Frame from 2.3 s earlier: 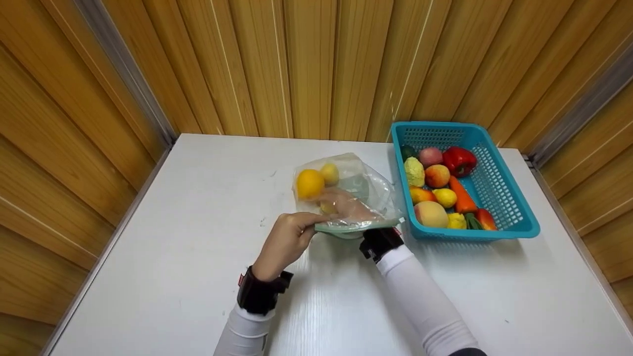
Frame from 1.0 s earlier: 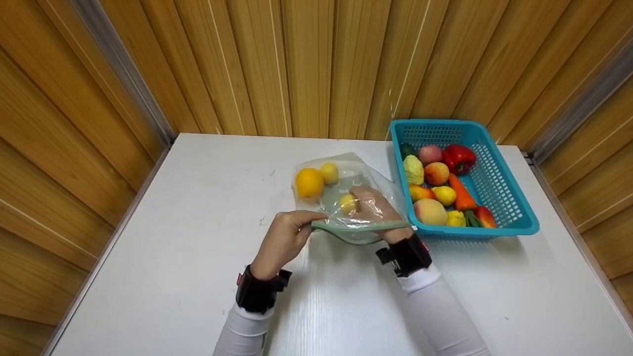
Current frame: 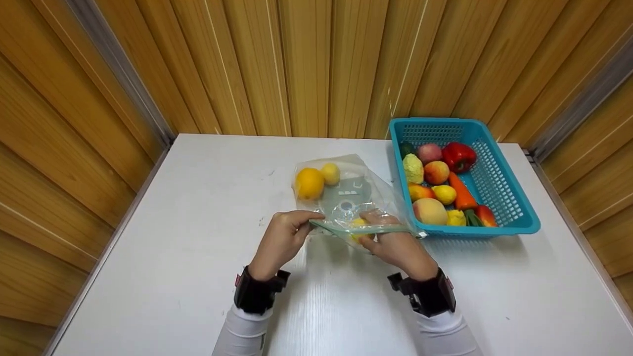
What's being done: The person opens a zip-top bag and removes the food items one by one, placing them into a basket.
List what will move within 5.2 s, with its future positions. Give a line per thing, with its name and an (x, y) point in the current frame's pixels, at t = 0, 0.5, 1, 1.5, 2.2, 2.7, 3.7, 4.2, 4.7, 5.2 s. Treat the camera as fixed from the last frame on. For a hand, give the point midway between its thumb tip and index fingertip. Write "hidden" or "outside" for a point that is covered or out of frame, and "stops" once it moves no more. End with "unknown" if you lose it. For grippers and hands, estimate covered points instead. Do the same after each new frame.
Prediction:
yellow lemon: (360, 229) (367, 237) (373, 237) (379, 234) (395, 233) (419, 227) (459, 180) (466, 164) (470, 176) (459, 176)
right hand: (365, 230) (368, 234) (377, 242) (380, 236) (399, 235) (426, 229) (467, 180) (471, 162) (473, 175) (477, 179)

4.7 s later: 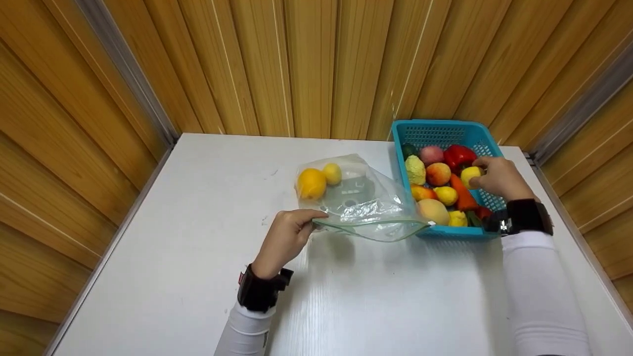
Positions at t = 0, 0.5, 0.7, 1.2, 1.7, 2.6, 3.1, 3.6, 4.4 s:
clear zip-top bag: (357, 198) (356, 198) (357, 197) (356, 197) (356, 197) (355, 194) (357, 193) (354, 190) (343, 184)
right hand: (475, 177) (478, 180) (477, 175) (461, 163) (428, 188) (373, 230) unknown

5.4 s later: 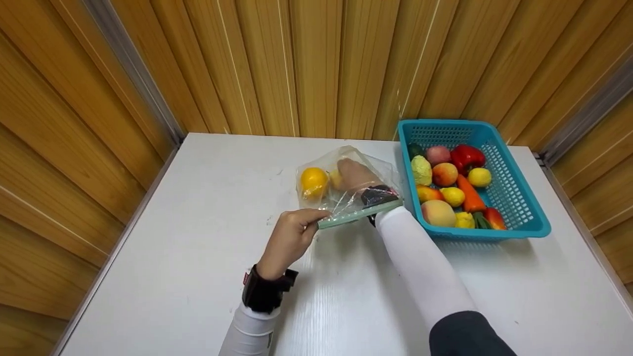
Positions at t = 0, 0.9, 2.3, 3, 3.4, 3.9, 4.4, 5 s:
clear zip-top bag: (348, 186) (353, 189) (358, 193) stops
yellow pear: (338, 179) (342, 196) (368, 207) (373, 219) (375, 223) (376, 229) (380, 232) (405, 228)
right hand: (343, 181) (347, 200) (374, 211) (378, 219) (380, 225) (383, 234) (384, 233) (409, 229)

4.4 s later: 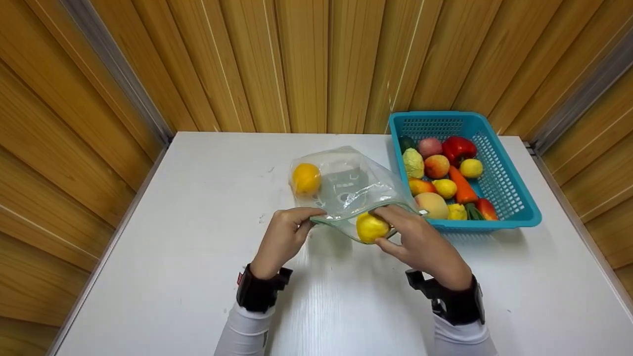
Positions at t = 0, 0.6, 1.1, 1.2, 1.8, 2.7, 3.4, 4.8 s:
yellow pear: (372, 227) (396, 223) (437, 202) (448, 195) (472, 179) (468, 171) (459, 170) (459, 170)
right hand: (377, 228) (401, 224) (446, 204) (457, 197) (480, 178) (484, 177) (433, 188) (351, 205)

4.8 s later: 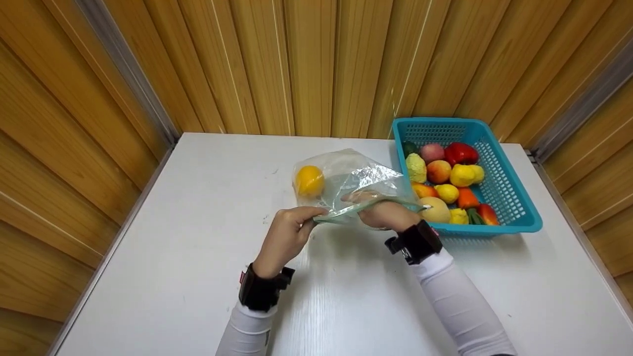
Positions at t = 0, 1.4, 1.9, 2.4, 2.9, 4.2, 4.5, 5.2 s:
clear zip-top bag: (354, 188) (339, 180) (342, 182) (343, 185) (345, 186) (358, 196) (359, 196) (351, 198)
orange: (310, 181) (309, 179) (324, 183) (330, 191) (333, 194) (347, 206) (345, 211) (350, 227)
left hand: (329, 219) (319, 215) (322, 216) (324, 216) (326, 217) (329, 223) (321, 224) (313, 222)
right hand: (354, 207) (311, 187) (327, 188) (330, 196) (332, 198) (353, 216) (353, 218) (355, 231)

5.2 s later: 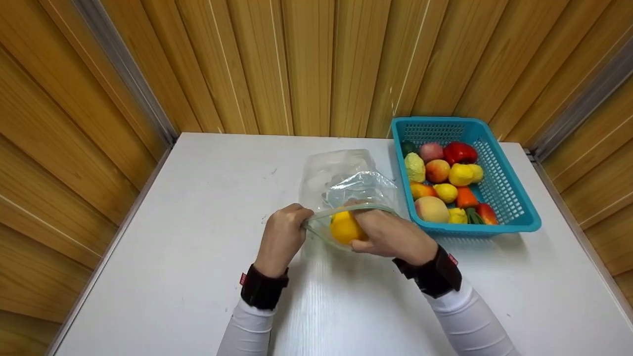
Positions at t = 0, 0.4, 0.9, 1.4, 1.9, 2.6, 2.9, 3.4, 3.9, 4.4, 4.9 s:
orange: (348, 227) (360, 228) (369, 226) (370, 227) (372, 228) (377, 226) (381, 226) (396, 220) (427, 195) (444, 171) (442, 167)
right hand: (353, 231) (366, 234) (374, 232) (376, 231) (377, 229) (383, 227) (388, 225) (405, 218) (437, 195) (451, 169) (447, 170)

